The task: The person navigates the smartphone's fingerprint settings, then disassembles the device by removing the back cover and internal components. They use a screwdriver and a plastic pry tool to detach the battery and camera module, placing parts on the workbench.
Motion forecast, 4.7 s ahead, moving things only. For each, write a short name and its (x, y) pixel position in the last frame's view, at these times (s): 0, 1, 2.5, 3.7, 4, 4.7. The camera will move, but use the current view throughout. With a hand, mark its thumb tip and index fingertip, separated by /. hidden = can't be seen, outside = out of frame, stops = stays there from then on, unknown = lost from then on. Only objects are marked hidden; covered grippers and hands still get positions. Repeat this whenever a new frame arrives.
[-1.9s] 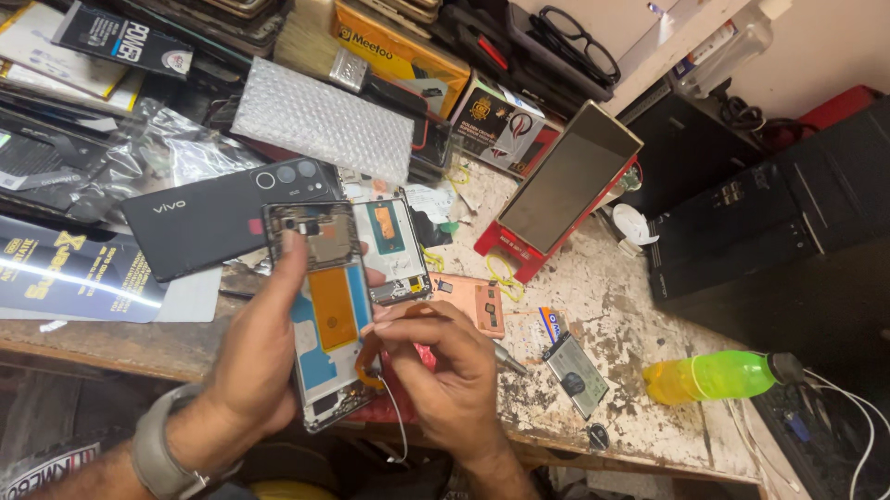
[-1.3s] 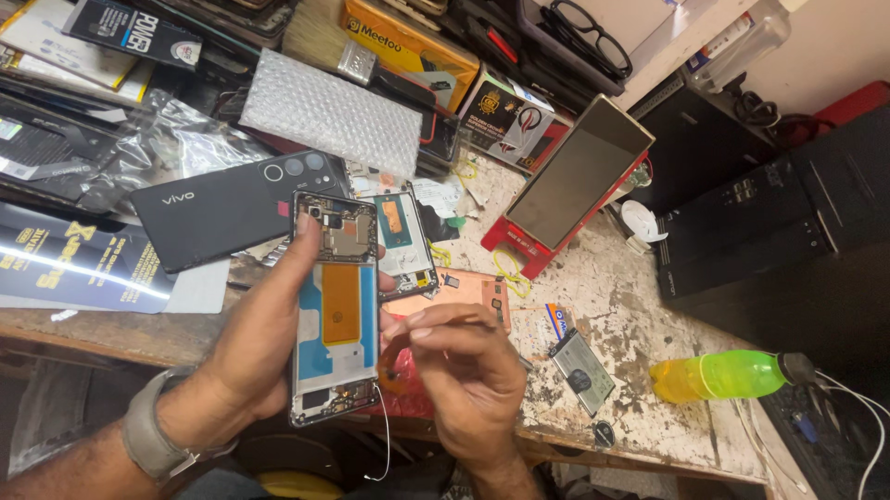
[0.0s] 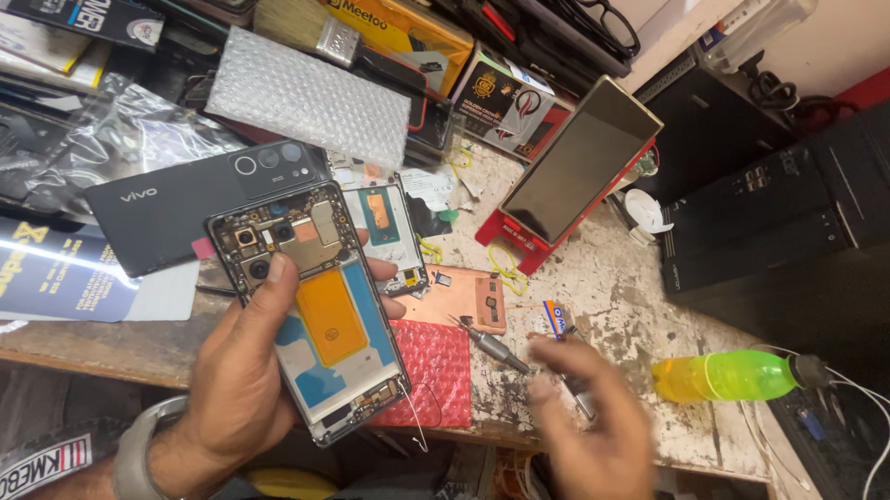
opened smartphone chassis with blue and orange interior: (311, 311) (308, 331) (341, 340) (350, 349) (356, 360) (384, 368)
orange flex ribbon cable: (562, 361) (578, 344) stops
phone motherboard with camera modules: (284, 239) (257, 286) (313, 266) (328, 265) (322, 292) (333, 352)
left hand: (273, 261)/(354, 244) (244, 318)/(337, 258) (284, 283)/(389, 278) (307, 272)/(396, 299) (307, 313)/(385, 300) (292, 404)/(272, 304)
right hand: (531, 383)/(534, 348) (445, 387)/(450, 380) (456, 378)/(450, 362) (449, 377)/(445, 356) (347, 465)/(415, 346) (419, 433)/(439, 331)

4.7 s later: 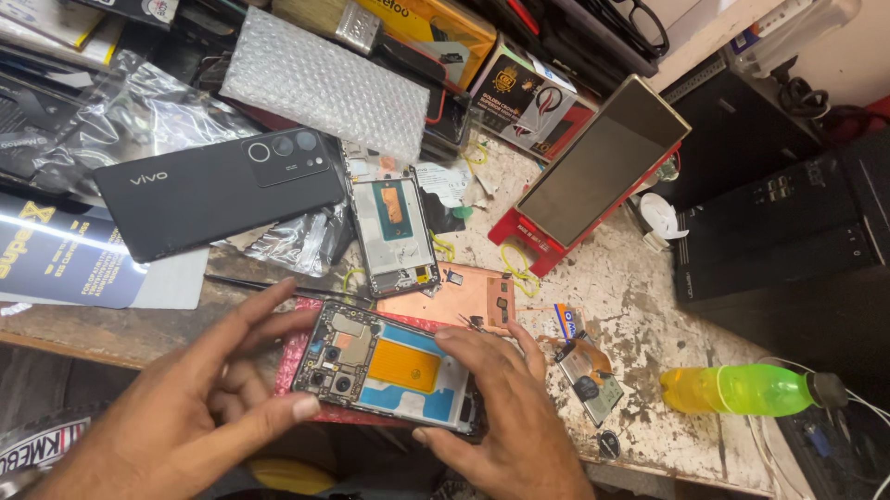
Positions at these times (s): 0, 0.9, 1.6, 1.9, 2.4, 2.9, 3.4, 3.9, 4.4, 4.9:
opened smartphone chassis with blue and orange interior: (389, 372) (367, 377) (343, 378) (343, 372) stops
phone motherboard with camera modules: (338, 354) (315, 363) (304, 373) (306, 368) (313, 363) stops
left hand: (294, 405)/(275, 300) (296, 434)/(301, 300) (295, 435)/(299, 308) (301, 427)/(297, 300) (305, 426)/(302, 299) (309, 432)/(306, 300) (308, 422)/(295, 301) (310, 425)/(301, 303) (311, 427)/(302, 302) (310, 435)/(297, 309)
right hand: (423, 439)/(447, 336) (402, 453)/(423, 340) (332, 408)/(347, 342) (337, 406)/(349, 341) (337, 398)/(354, 338) (348, 393)/(355, 352) (424, 317)/(401, 314) (428, 297)/(385, 305) (416, 322)/(395, 316) (391, 390)/(404, 354)

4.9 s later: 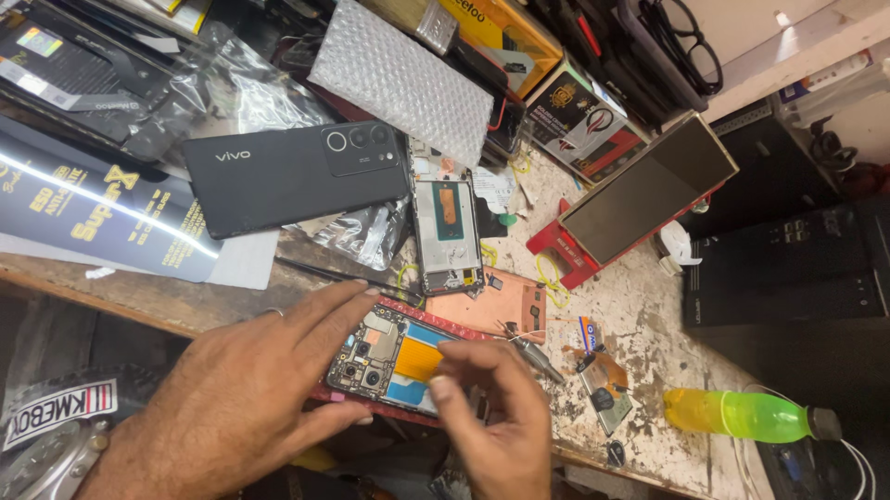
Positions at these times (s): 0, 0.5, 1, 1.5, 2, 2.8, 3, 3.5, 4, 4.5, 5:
opened smartphone chassis with blue and orange interior: (400, 364) (398, 357) (419, 345) (421, 343) (395, 387) (383, 404) (386, 409) (376, 398) (384, 399) stops
phone motherboard with camera modules: (367, 353) (362, 344) (385, 316) (399, 296) (402, 332) (403, 356) (407, 361) (400, 343) (404, 344) (396, 346) (398, 332)
left hand: (359, 418)/(356, 295) (323, 420)/(316, 304) (327, 389)/(317, 279) (381, 368)/(401, 307) (363, 375)/(385, 306) (376, 401)/(404, 322) (377, 405)/(401, 330) (349, 395)/(367, 326) (361, 391)/(376, 323) (363, 395)/(388, 323) (365, 390)/(384, 324)
right hand: (438, 385)/(450, 352) (380, 422)/(393, 312) (388, 394)/(433, 282) (377, 373)/(464, 288) (451, 351)/(454, 318) (445, 382)/(454, 353) (452, 373)/(457, 357) (495, 363)/(483, 334) (455, 400)/(475, 366) (456, 419)/(434, 349) (457, 403)/(424, 352)

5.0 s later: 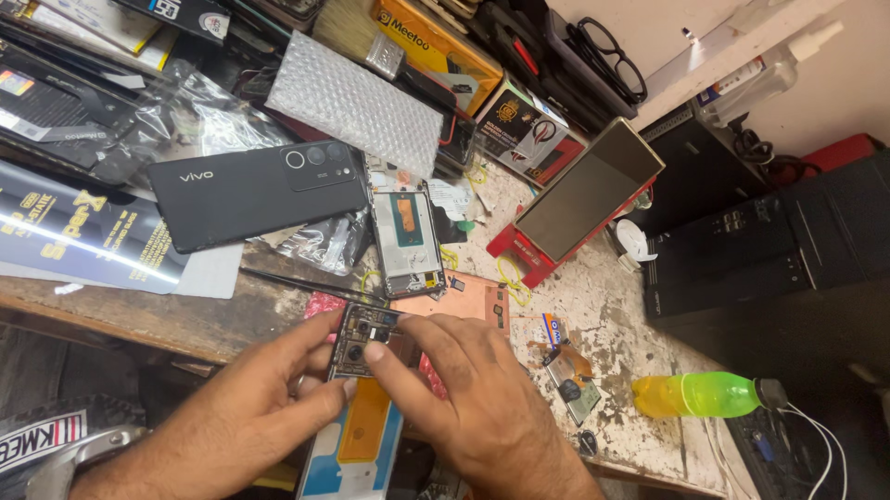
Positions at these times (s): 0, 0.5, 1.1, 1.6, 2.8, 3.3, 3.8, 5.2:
opened smartphone chassis with blue and orange interior: (356, 410) (362, 404) (290, 377) (335, 395) (464, 409) (377, 386) (373, 417) (370, 415)
silver precision screwdriver: (504, 351) (504, 351) (531, 359) (544, 352) (554, 390) (609, 401) (491, 393) (465, 383)
phone motherboard with camera modules: (366, 342) (378, 340) (305, 321) (368, 342) (500, 346) (411, 334) (415, 362) (410, 356)
left hand: (336, 399)/(352, 335) (335, 393)/(338, 321) (298, 363)/(291, 305) (354, 378)/(356, 305) (493, 361)/(508, 347) (397, 357)/(381, 293) (406, 393)/(408, 323) (412, 394)/(415, 317)
right hand: (421, 398)/(381, 347) (486, 391)/(504, 350) (534, 381)/(540, 365) (533, 369)/(540, 352) (521, 382)/(523, 365) (617, 419)/(611, 398) (468, 410)/(486, 392) (439, 409)/(458, 348)

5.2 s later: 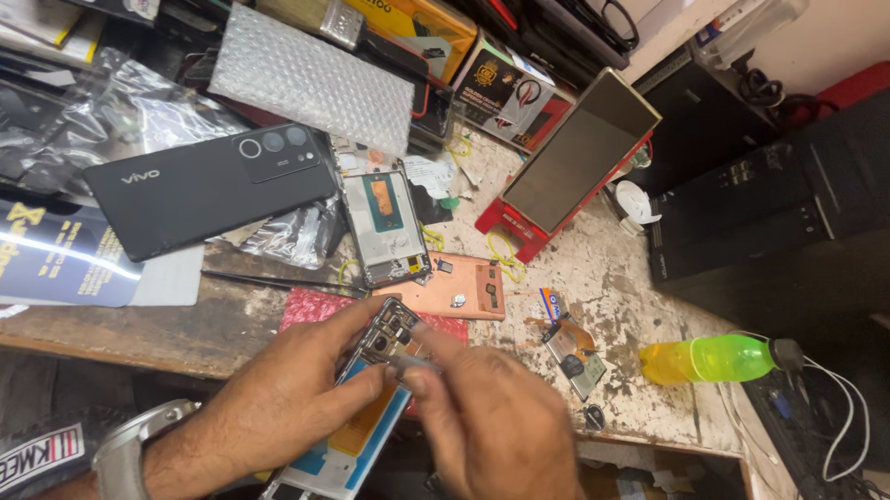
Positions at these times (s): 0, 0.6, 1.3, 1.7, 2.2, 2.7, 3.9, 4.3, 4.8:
opened smartphone chassis with blue and orange interior: (348, 403) (350, 403) (350, 400) (351, 402) (349, 404) (350, 405) (449, 366) (350, 344) (367, 382)
silver precision screwdriver: (414, 367) (407, 362) (412, 358) (415, 362) (406, 369) (409, 370) (531, 343) (541, 344) (536, 336)
phone motherboard with camera modules: (388, 337) (393, 335) (392, 328) (394, 331) (388, 332) (390, 334) (481, 298) (376, 267) (399, 322)
left hand: (390, 377)/(393, 296) (387, 372)/(394, 295) (386, 366)/(392, 290) (389, 368)/(397, 290) (386, 368)/(395, 289) (386, 370)/(393, 293) (473, 310)/(492, 305) (363, 301)/(358, 261) (378, 363)/(372, 285)
right hand: (412, 394)/(426, 326) (419, 391)/(420, 356) (423, 386)/(428, 356) (410, 385)/(423, 351) (415, 393)/(421, 339) (423, 382)/(427, 352) (514, 344)/(524, 325) (531, 334)/(548, 337) (502, 346)/(512, 329)

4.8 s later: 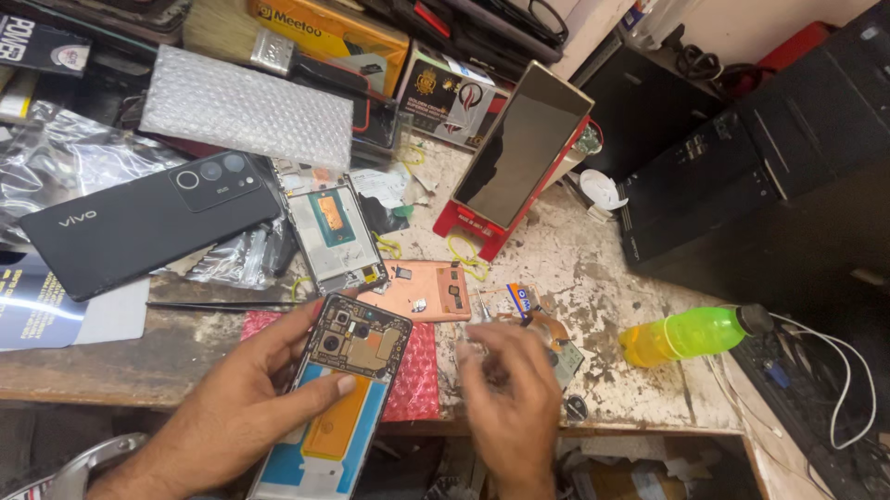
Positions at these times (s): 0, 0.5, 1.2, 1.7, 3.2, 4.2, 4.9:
opened smartphone chassis with blue and orange interior: (331, 403) (332, 417) (330, 416) (334, 417) (267, 396) (290, 416) (292, 420)
phone motherboard with camera modules: (359, 339) (362, 350) (364, 354) (367, 356) (380, 376) (368, 375) hidden
left hand: (338, 383)/(330, 306) (346, 397)/(355, 316) (353, 399)/(346, 321) (355, 399)/(354, 317) (269, 365)/(246, 297) (302, 396)/(304, 322) (310, 405)/(315, 328)
right hand: (462, 350)/(470, 332) (379, 385)/(389, 334) (393, 378)/(400, 344) (398, 375)/(407, 353) (397, 404)/(389, 394) (384, 386)/(390, 361) (334, 356)/(335, 325)

